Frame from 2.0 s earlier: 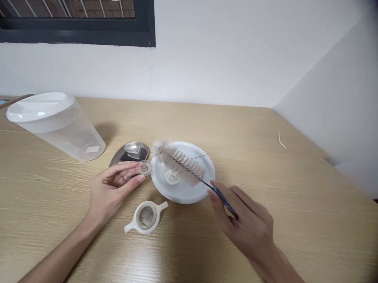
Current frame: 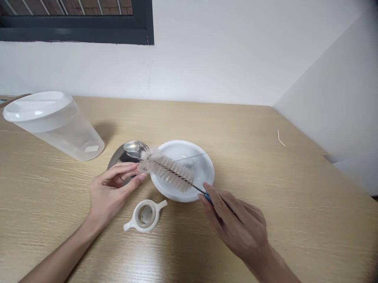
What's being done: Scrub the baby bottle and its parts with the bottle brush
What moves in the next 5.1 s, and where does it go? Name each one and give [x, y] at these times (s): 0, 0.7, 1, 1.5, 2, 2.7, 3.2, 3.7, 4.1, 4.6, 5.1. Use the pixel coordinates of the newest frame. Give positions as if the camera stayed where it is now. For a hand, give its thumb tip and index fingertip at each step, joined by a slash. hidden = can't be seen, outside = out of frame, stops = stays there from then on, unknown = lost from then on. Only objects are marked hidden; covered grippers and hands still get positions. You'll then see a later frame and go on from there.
bottle brush with blue handle: [181, 178] [191, 172] [193, 171] [189, 173] [186, 175] [186, 176] [186, 177] [188, 177] [191, 175] [187, 177] [186, 178]
right hand: [205, 195]/[206, 185] [213, 190]/[210, 183] [213, 189]/[211, 183] [211, 192]/[209, 184] [210, 193]/[209, 185] [210, 193]/[208, 185] [211, 194]/[208, 185] [212, 193]/[208, 185] [213, 193]/[210, 185] [210, 194]/[209, 186] [210, 194]/[208, 187]

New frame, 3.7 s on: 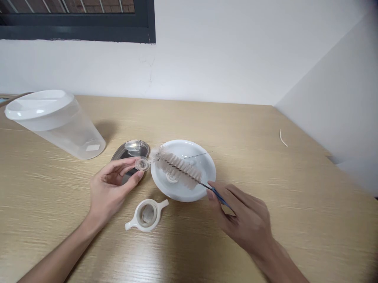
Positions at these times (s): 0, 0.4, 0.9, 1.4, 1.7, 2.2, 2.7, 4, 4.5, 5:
bottle brush with blue handle: [189, 176] [192, 175] [188, 177] [187, 177] [187, 178] [191, 177] [191, 176] [185, 180] [182, 180] [185, 177]
right hand: [213, 192]/[209, 185] [215, 192]/[212, 185] [212, 193]/[210, 186] [211, 194]/[210, 187] [212, 194]/[209, 187] [215, 193]/[213, 185] [215, 192]/[213, 184] [209, 196]/[205, 186] [205, 198]/[200, 187] [210, 195]/[208, 186]

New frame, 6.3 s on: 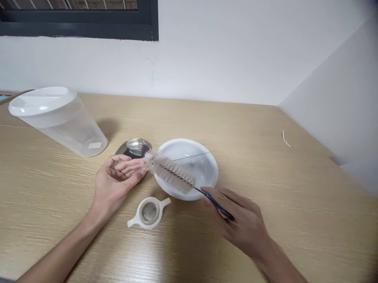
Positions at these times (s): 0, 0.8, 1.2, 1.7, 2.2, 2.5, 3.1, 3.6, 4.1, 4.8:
bottle brush with blue handle: [185, 181] [180, 180] [197, 166] [197, 171] [185, 179] [187, 179] [185, 181] [183, 179] [196, 171] [186, 181]
left hand: [146, 170]/[129, 159] [145, 172]/[125, 163] [146, 179]/[126, 165] [145, 174]/[125, 162] [146, 172]/[125, 162] [147, 172]/[125, 162] [147, 173]/[125, 165] [145, 174]/[124, 166] [146, 175]/[126, 166] [147, 173]/[125, 164]
right hand: [207, 197]/[203, 191] [203, 199]/[199, 189] [216, 191]/[208, 187] [217, 191]/[211, 184] [208, 196]/[201, 191] [210, 195]/[205, 190] [208, 197]/[204, 191] [205, 196]/[204, 192] [216, 191]/[212, 186] [210, 196]/[205, 192]

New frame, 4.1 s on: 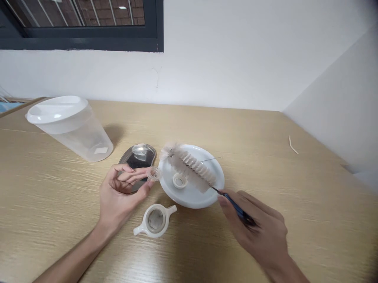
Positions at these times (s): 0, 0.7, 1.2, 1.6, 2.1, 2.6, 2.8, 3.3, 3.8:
bottle brush with blue handle: [203, 178] [193, 189] [189, 186] [202, 178] [201, 182] [208, 176] [208, 176] [201, 184] [202, 184]
left hand: [153, 182]/[134, 172] [154, 179]/[132, 170] [157, 180]/[133, 171] [157, 181]/[133, 173] [156, 179]/[135, 169] [150, 178]/[147, 160] [150, 178]/[151, 163] [151, 176]/[148, 165] [147, 173]/[147, 159]
right hand: [224, 199]/[220, 194] [218, 205]/[213, 200] [212, 205]/[208, 201] [222, 199]/[219, 194] [224, 201]/[219, 196] [229, 197]/[223, 188] [230, 197]/[224, 188] [226, 202]/[220, 195] [225, 203]/[217, 195]

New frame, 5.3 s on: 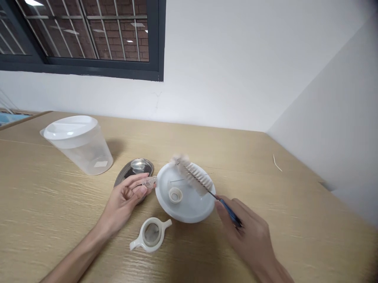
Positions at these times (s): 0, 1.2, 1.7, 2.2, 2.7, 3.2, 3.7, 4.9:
bottle brush with blue handle: [204, 186] [200, 196] [200, 196] [197, 199] [201, 190] [215, 178] [220, 177] [234, 168]
clear bottle nipple: [149, 182] [152, 187] [152, 186] [152, 184] [148, 182] [124, 168] [134, 181] hidden
white bottle collar ring: [175, 195] [175, 195] [175, 195] [175, 195] [175, 195] [175, 195] [175, 195] [182, 183]
left hand: [148, 185]/[148, 174] [150, 194]/[147, 178] [149, 195]/[148, 179] [148, 193]/[147, 181] [148, 188]/[144, 181] [126, 174]/[120, 162] [135, 182]/[134, 174] [178, 192]/[189, 177]
right hand: [219, 207]/[213, 200] [222, 215]/[213, 206] [222, 216]/[214, 206] [220, 215]/[213, 206] [218, 210]/[215, 201] [230, 201]/[228, 194] [235, 196]/[232, 192] [250, 192]/[242, 189]

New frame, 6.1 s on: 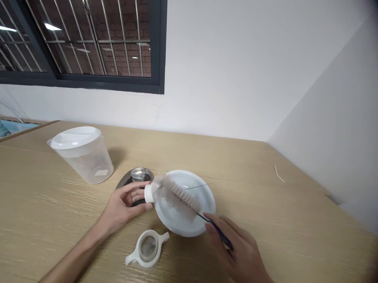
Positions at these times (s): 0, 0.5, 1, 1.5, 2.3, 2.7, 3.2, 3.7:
bottle brush with blue handle: [189, 206] [197, 199] [199, 199] [199, 200] [192, 208] [197, 205] stops
left hand: [151, 206]/[151, 184] [152, 205]/[150, 186] [151, 203]/[151, 185] [148, 195]/[149, 186] [148, 197]/[148, 189] [145, 193]/[148, 191] [142, 191]/[150, 188] [146, 197]/[150, 190]

